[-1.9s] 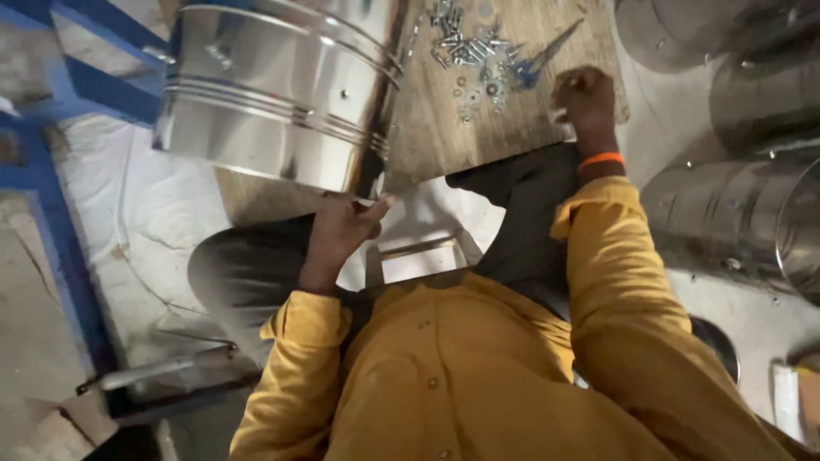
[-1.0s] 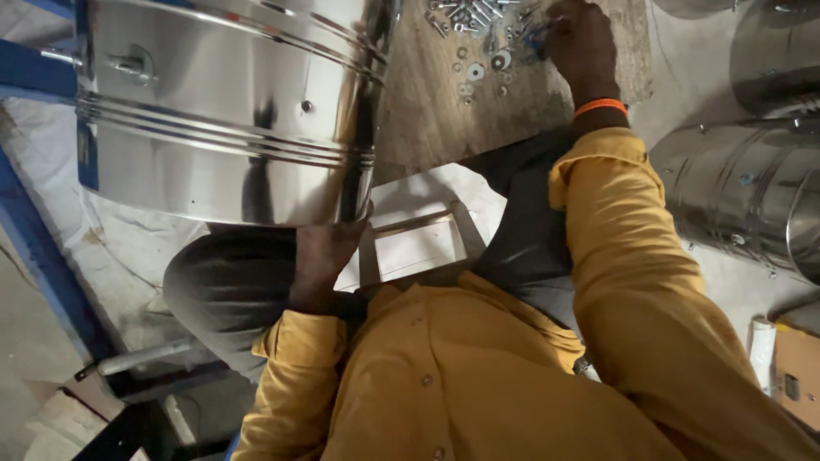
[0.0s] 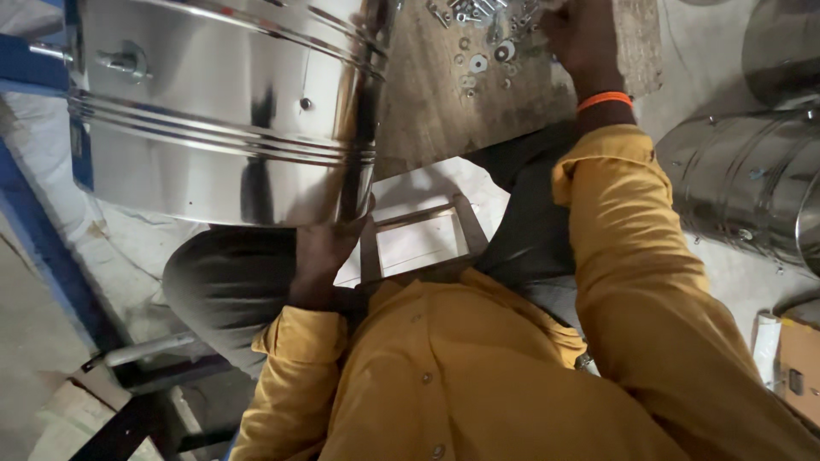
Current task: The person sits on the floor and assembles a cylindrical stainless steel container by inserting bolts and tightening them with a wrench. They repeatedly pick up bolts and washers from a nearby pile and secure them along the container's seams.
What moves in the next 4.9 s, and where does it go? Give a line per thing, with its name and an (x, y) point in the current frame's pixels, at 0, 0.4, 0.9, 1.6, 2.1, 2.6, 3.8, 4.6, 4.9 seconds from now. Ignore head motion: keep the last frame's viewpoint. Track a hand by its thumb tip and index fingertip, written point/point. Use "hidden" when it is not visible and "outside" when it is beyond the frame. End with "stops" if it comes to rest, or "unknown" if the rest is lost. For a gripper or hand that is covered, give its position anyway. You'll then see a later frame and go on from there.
stainless steel cylindrical container: (233, 87) (232, 85) (234, 91) (236, 104) (236, 110) (205, 54) stops
large flat metal washer: (478, 63) (478, 63) (478, 63) (472, 68) (511, 72) (445, 196) hidden hidden hidden
left hand: (368, 209)/(345, 172) (370, 211)/(352, 178) (360, 224)/(350, 217) (358, 223)/(358, 211) (354, 235)/(344, 223) (441, 226)/(439, 215) (414, 229)/(415, 233) (408, 226)/(407, 230) (400, 210)/(397, 218)
right hand: (548, 19)/(556, 12) (520, 27)/(520, 18) outside (476, 71)/(472, 54) (517, 63)/(516, 59) (445, 204)/(443, 193) (478, 41)/(476, 30) (444, 108)/(434, 98) (432, 135)/(430, 133)

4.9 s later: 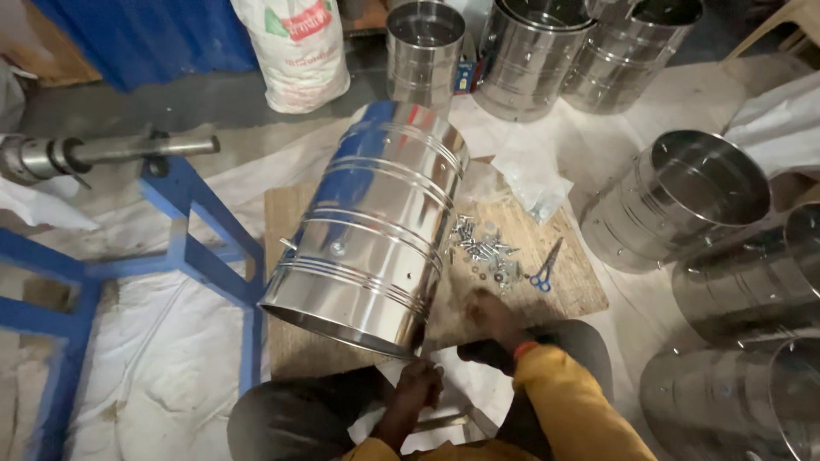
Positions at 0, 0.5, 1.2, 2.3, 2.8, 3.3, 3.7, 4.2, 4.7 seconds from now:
stainless steel cylindrical container: (374, 228) (374, 228) (374, 228) (374, 228) (374, 228) (374, 228) (368, 255) (377, 249) (389, 245)
steel bolt: hidden (455, 374) (461, 388) (462, 393) (431, 295) (412, 293) (427, 282) (464, 307) (465, 308)
left hand: (441, 369)/(438, 377) (452, 373)/(450, 385) (454, 386)/(457, 390) (458, 399)/(455, 397) (375, 394)/(384, 385) (370, 378)/(372, 374) (358, 353)/(362, 350) (376, 314)/(370, 308) (376, 317)/(372, 311)
right hand: (466, 311)/(465, 310) (465, 382)/(454, 372) (468, 391)/(469, 385) (474, 393)/(471, 387) (445, 295)/(442, 288) (424, 291)/(420, 280) (442, 286)/(439, 278) (477, 313)/(476, 308) (553, 275)/(569, 275)

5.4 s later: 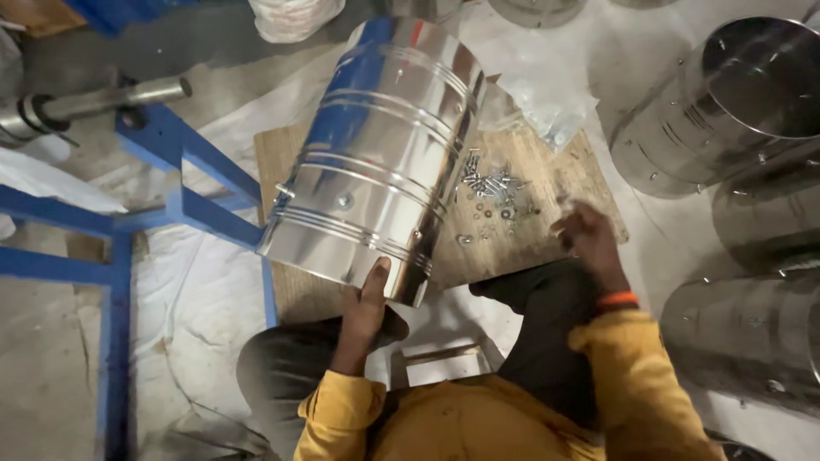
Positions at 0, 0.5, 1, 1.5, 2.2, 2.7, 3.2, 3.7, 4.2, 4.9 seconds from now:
stainless steel cylindrical container: (378, 156) (361, 193) (356, 203) (349, 203) (342, 194) (336, 189) (342, 193) (338, 196) (338, 199) (329, 200)
blue-handled scissors: (566, 225) (440, 276) (413, 270) (392, 273) (419, 253) (440, 234) (406, 256) (423, 245) (416, 285) (408, 260)
left hand: (383, 268)/(385, 263) (382, 272)/(386, 263) (385, 278)/(390, 268) (397, 281)/(390, 259) (397, 269)/(400, 257) (389, 258)/(397, 257) (396, 265)/(394, 246) (400, 276)/(391, 241) (401, 287)/(390, 253) (400, 290)/(396, 259)
right hand: (569, 219)/(560, 208) (477, 283)/(461, 261) (468, 279)/(443, 253) (426, 286)/(418, 275) (449, 255)/(450, 248) (447, 218)/(447, 220) (454, 252)/(434, 229) (451, 236)/(461, 241) (438, 280)/(428, 245) (459, 258)/(452, 243)

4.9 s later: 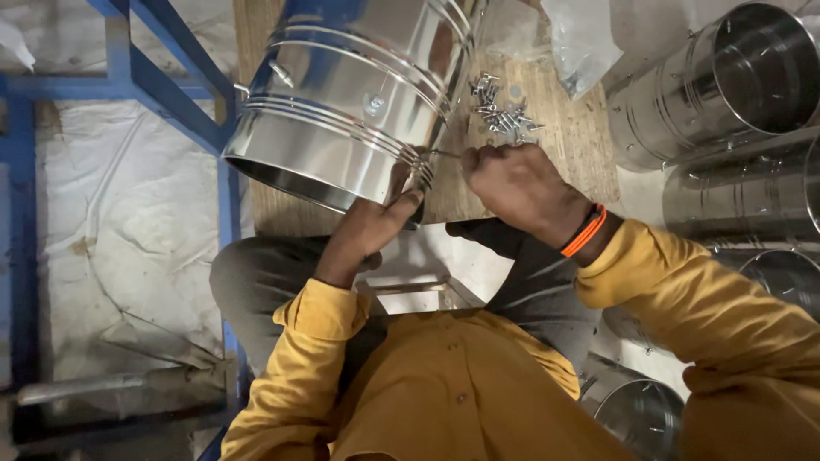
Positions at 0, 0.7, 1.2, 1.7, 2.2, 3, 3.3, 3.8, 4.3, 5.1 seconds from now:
stainless steel cylindrical container: (356, 77) (360, 89) (358, 91) (356, 94) (349, 101) (354, 88) (360, 86) (370, 87) (358, 93) (357, 99)
blue-handled scissors: (454, 155) (454, 157) (462, 162) (451, 162) (452, 160) (588, 143) (588, 133) (564, 151) stops
steel bolt: (467, 176) (467, 176) (467, 176) (467, 176) (467, 176) (467, 176) (467, 176) (471, 171) (473, 167) (431, 154)
left hand: (416, 197)/(412, 166) (414, 193)/(408, 161) (414, 202)/(410, 154) (413, 199)/(406, 164) (408, 197)/(402, 157) (378, 190)/(372, 180) (377, 178)/(370, 189) (394, 187)/(391, 204) (388, 190)/(387, 208) (406, 197)/(400, 211)
right hand: (487, 171)/(483, 155) (494, 171)/(479, 146) (474, 166)/(483, 179) (492, 185)/(476, 159) (480, 170)/(482, 170) (580, 163)/(581, 138) (565, 153)/(575, 132) (487, 179)/(475, 159) (477, 171)/(476, 162) (443, 160)/(448, 138)

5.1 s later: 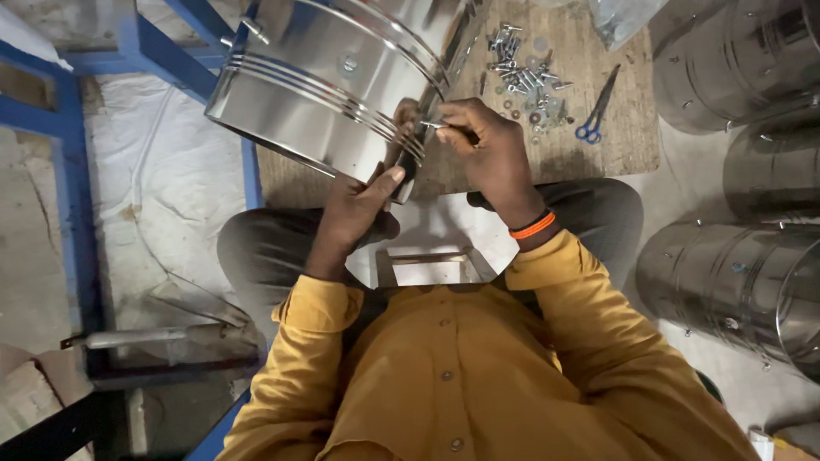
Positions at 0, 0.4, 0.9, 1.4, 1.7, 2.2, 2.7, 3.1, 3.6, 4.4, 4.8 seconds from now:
stainless steel cylindrical container: (341, 64) (353, 57) (370, 20) (371, 28) (369, 31) (366, 26) (360, 28) (357, 27) (360, 37) (359, 27) (360, 37)
steel bolt: (433, 124) (433, 128) (435, 138) (438, 138) (436, 141) (435, 140) (427, 133) (422, 135) (419, 133) (421, 137) (410, 146)
left hand: (398, 174)/(394, 189) (381, 214)/(382, 211) (334, 170)/(336, 153) (376, 162)/(375, 144) (407, 147)/(410, 128) (400, 138)/(399, 118) (417, 131)/(428, 134) (413, 128)/(425, 130) (412, 128)/(424, 124) (407, 132)/(420, 125) (412, 141)/(424, 132)
right hand: (439, 133)/(444, 107) (435, 136)/(436, 115) (445, 142)/(444, 131) (443, 143)/(445, 132) (442, 147)/(441, 134) (440, 147)/(441, 134) (435, 145)/(434, 128) (431, 142)/(432, 123) (428, 141)/(429, 125) (433, 150)/(430, 130) (423, 155)/(416, 129)

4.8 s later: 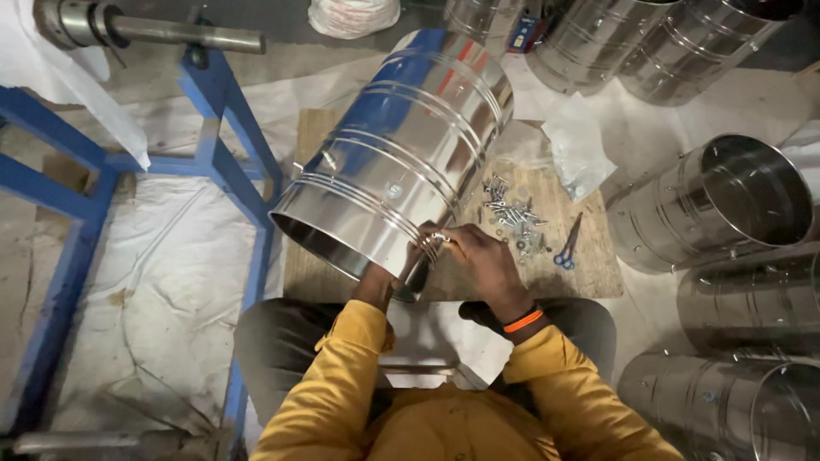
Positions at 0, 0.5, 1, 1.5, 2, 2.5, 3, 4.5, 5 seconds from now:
left hand: (429, 239)/(439, 233) (415, 254)/(435, 221) (414, 256)/(441, 214) (432, 223)/(442, 217) (421, 242)/(433, 219) (421, 232)/(431, 213) (415, 249)/(432, 216) (423, 226)/(430, 222) (424, 222)/(432, 223)
right hand: (447, 246)/(444, 226) (445, 236)/(454, 236) (445, 234)/(454, 243) (443, 233)/(453, 238) (443, 233)/(452, 244) (461, 241)/(455, 224) (445, 232)/(452, 249) (453, 236)/(457, 228) (452, 235)/(453, 224)

